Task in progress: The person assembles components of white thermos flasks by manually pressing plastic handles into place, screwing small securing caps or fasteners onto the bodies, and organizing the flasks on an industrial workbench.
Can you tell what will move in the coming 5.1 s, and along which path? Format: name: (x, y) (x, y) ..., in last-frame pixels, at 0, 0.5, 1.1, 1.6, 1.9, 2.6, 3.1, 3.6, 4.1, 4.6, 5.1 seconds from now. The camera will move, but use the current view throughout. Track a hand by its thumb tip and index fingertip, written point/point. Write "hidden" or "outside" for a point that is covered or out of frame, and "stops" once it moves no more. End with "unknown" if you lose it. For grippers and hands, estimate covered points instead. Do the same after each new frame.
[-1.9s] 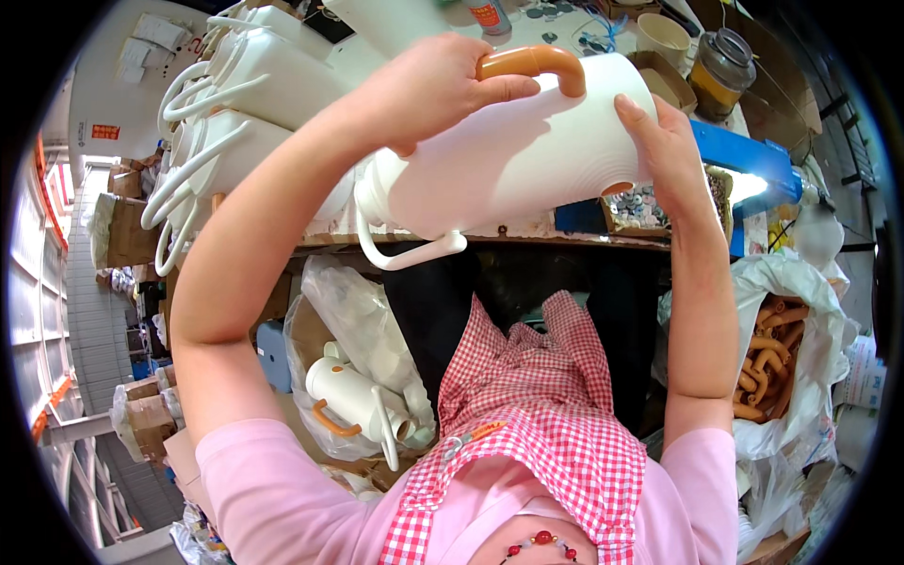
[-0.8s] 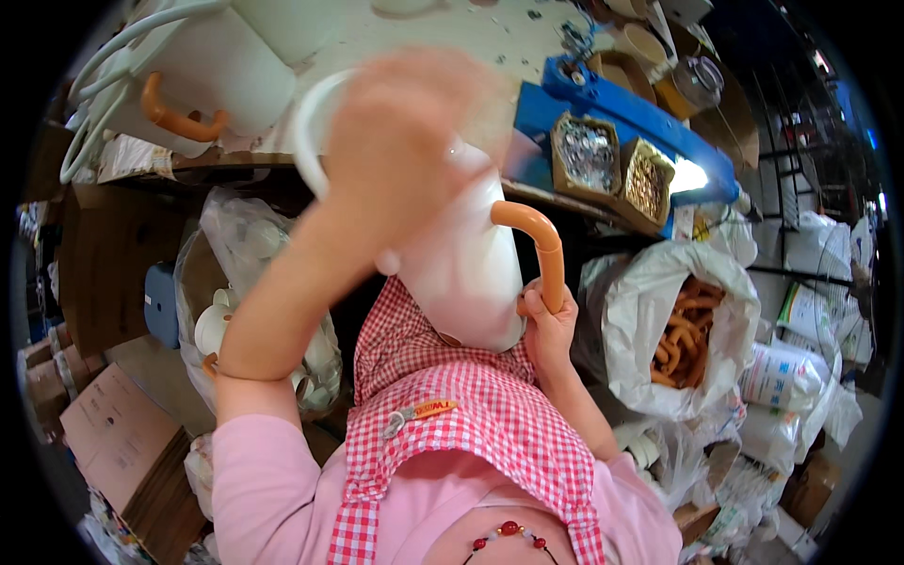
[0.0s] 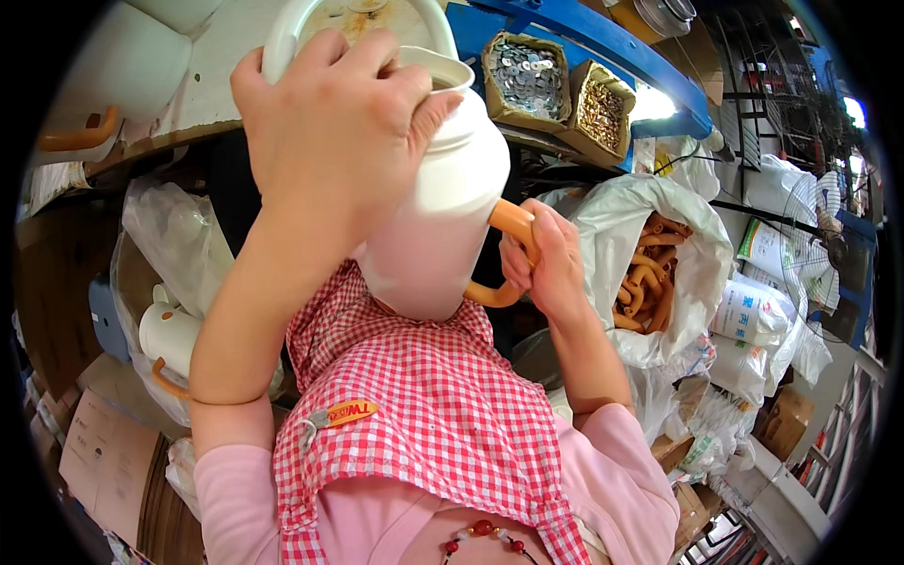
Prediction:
white thermos flask shell: (438, 191) (464, 216) (451, 214) (340, 185) (318, 137) (371, 133) (438, 155) (418, 142) (400, 180) (448, 228) (447, 222)
white round base cap: hidden hidden hidden hidden (663, 403) (607, 388) (575, 342) (521, 272) (582, 231) (593, 184) (571, 158)
left hand: (441, 95)/(405, 87) (476, 119)/(451, 107) (440, 110)/(411, 101) (373, 253)/(411, 214) (266, 104)/(268, 86) (278, 185)/(282, 152) (312, 200)/(315, 173) (300, 253)/(282, 213) (311, 290)/(290, 246) (363, 325)/(356, 272) (380, 327)/(369, 277)
right hand: (540, 200)/(514, 237) (561, 206)/(524, 237) (549, 204)/(511, 237) (404, 284)/(406, 261) (654, 344)/(674, 346) (571, 402)/(579, 400) (643, 406)/(646, 400) (558, 288)/(571, 269) (603, 245)/(600, 230) (575, 270)/(614, 186) (568, 207)/(582, 154)

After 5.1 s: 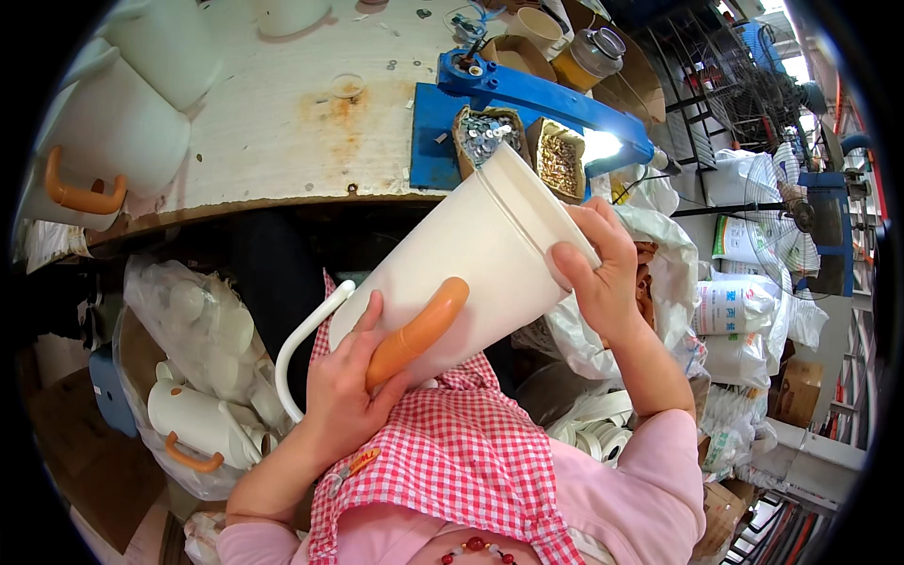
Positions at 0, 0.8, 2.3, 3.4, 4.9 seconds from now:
white thermos flask shell: (445, 282) (460, 312) (186, 365) stops
white round base cap: (544, 212) (603, 250) (158, 345) stops
white thermos flask shell: (292, 14) (292, 14) outside (356, 338) (394, 320)
left hand: (403, 378)/(390, 335) (437, 391)/(419, 360) (159, 201)/(98, 212) (249, 314)/(259, 296) (308, 293)/(304, 275)
right hand: (547, 251)/(551, 206) (611, 167)/(537, 154) outside (541, 212)/(540, 210) (594, 200)/(603, 199)

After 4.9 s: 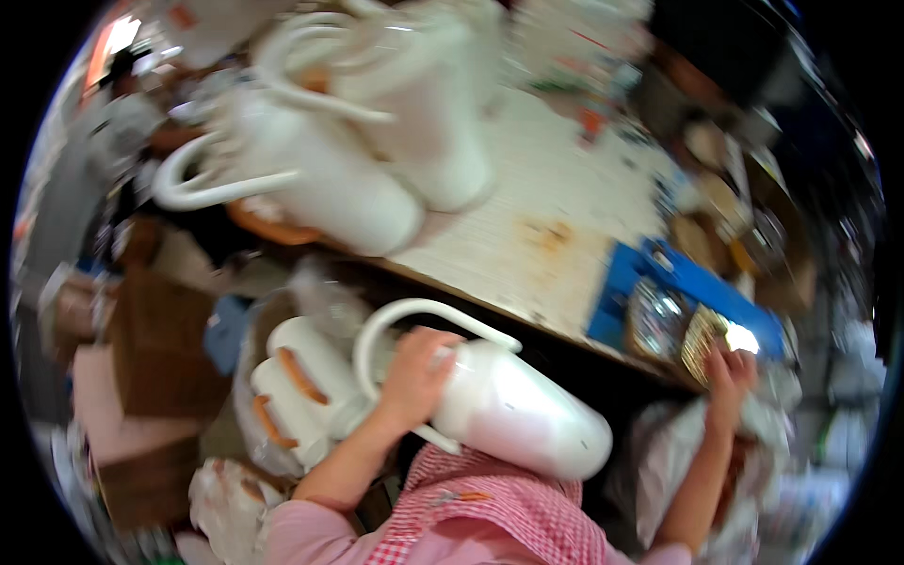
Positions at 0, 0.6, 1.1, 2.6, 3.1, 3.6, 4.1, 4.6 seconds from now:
white thermos flask shell: (511, 410) (514, 411) (516, 413) (520, 414) (515, 413) (498, 280) (641, 255) (678, 275)
right hand: (714, 347)/(723, 348) (676, 225)/(685, 224) (677, 234)/(685, 233) (685, 233)/(686, 224) (683, 246)/(685, 248) (609, 282)/(598, 260) (724, 297)/(727, 278) (758, 324)/(759, 308)

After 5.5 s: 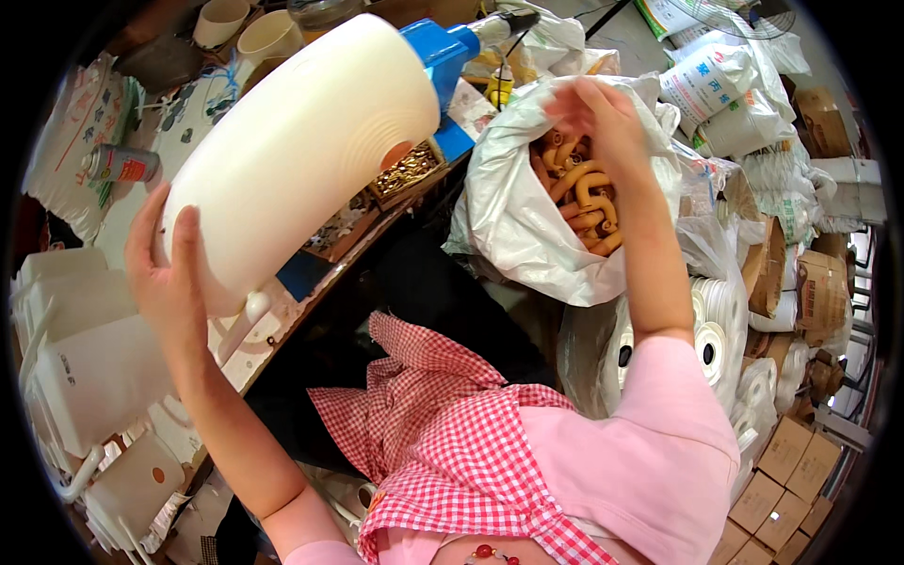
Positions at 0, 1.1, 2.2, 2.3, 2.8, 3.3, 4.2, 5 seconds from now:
white thermos flask shell: (297, 162) (289, 157) (254, 214) (252, 220) (267, 215) (244, 217) (227, 231) (286, 177)
orange plastic handle: hidden (599, 186) (259, 147) (241, 148) (241, 158) (173, 174) (180, 168) (185, 84)
left hand: (184, 208)/(164, 188) (174, 207)/(159, 190) (218, 199)/(179, 184) (216, 194)/(177, 179) (224, 190)/(183, 167) (225, 204)/(182, 184) (220, 213)/(170, 195) (157, 139)/(149, 148)
right hand: (565, 89)/(546, 97) (594, 204)/(602, 189) (162, 175)/(191, 154) (166, 166)/(196, 151) (165, 162)/(198, 142) (180, 200)/(169, 165) (178, 210)/(181, 161) (438, 34)/(419, 44)

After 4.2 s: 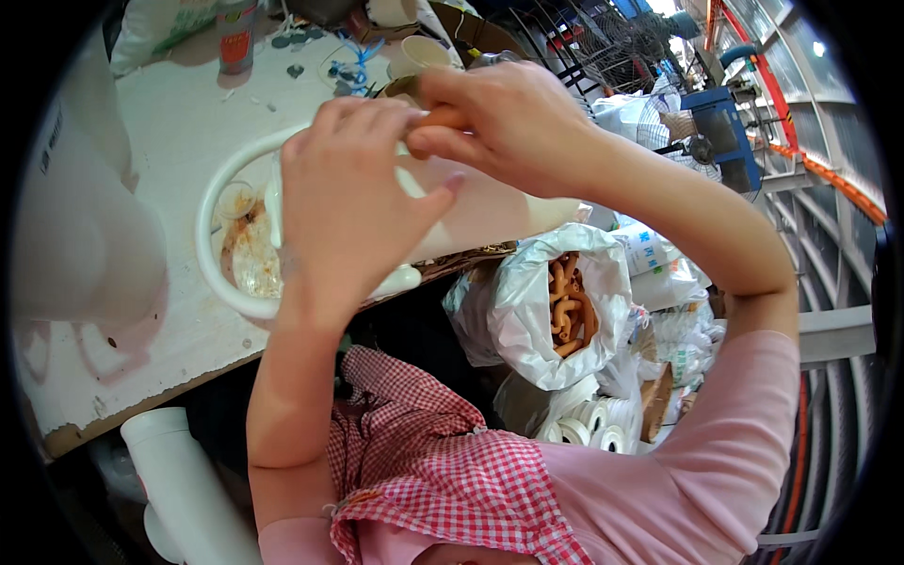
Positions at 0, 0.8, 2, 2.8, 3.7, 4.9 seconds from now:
white thermos flask shell: (445, 198) (477, 194) (282, 409) (292, 407) (301, 399) (290, 391)
orange plastic handle: (459, 116) (494, 67) (191, 372) (200, 383) (203, 385) (189, 377)
small brass rivet: hidden hidden (492, 190) (416, 158) (429, 158) (429, 158)
left hand: (434, 176)/(413, 118) (471, 77)/(424, 62) (192, 433)/(160, 429) (203, 439)/(164, 433) (204, 443)/(165, 441) (176, 450)/(145, 443)
right hand: (421, 139)/(447, 108) (579, 171)/(559, 167) (463, 190)/(468, 175) (402, 157)/(395, 143) (410, 227)/(406, 224) (439, 181)/(447, 171)

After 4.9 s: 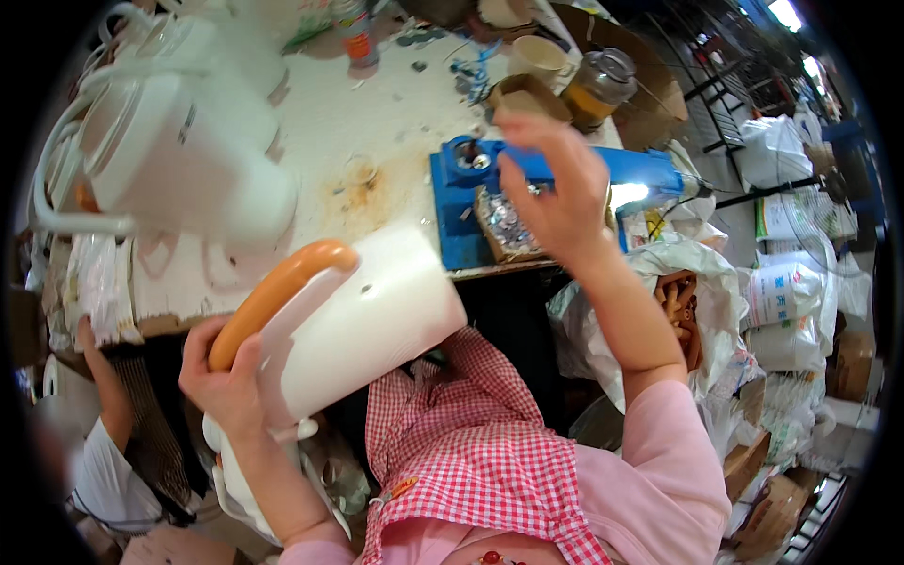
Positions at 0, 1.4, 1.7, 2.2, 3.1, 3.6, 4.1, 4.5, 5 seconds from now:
white thermos flask shell: (356, 325) (418, 192) (425, 190) (422, 189) (422, 187) (426, 195) (288, 245) (508, 357) (536, 379)
orange plastic handle: (275, 290) (358, 97) (379, 91) (396, 84) (405, 102) (407, 101) (195, 161) (387, 358) (449, 390)
white round base cap: hidden hidden hidden hidden hidden hidden (707, 429) (671, 425) (702, 368)
left hand: (243, 336)/(222, 326) (329, 129)/(294, 131) (365, 111)/(331, 124) (459, 87)/(412, 96) (461, 120)/(403, 112) (444, 111)/(406, 101) (232, 167)/(222, 140) (417, 368)/(416, 330) (457, 425)/(459, 388)
right hand: (502, 161)/(506, 152) (530, 149)/(500, 140) (518, 151)/(497, 149) (501, 143)/(477, 136) (496, 143)/(478, 135) (493, 147)/(477, 146) (652, 286)/(668, 268) (663, 419)/(665, 411) (698, 389)/(731, 344)

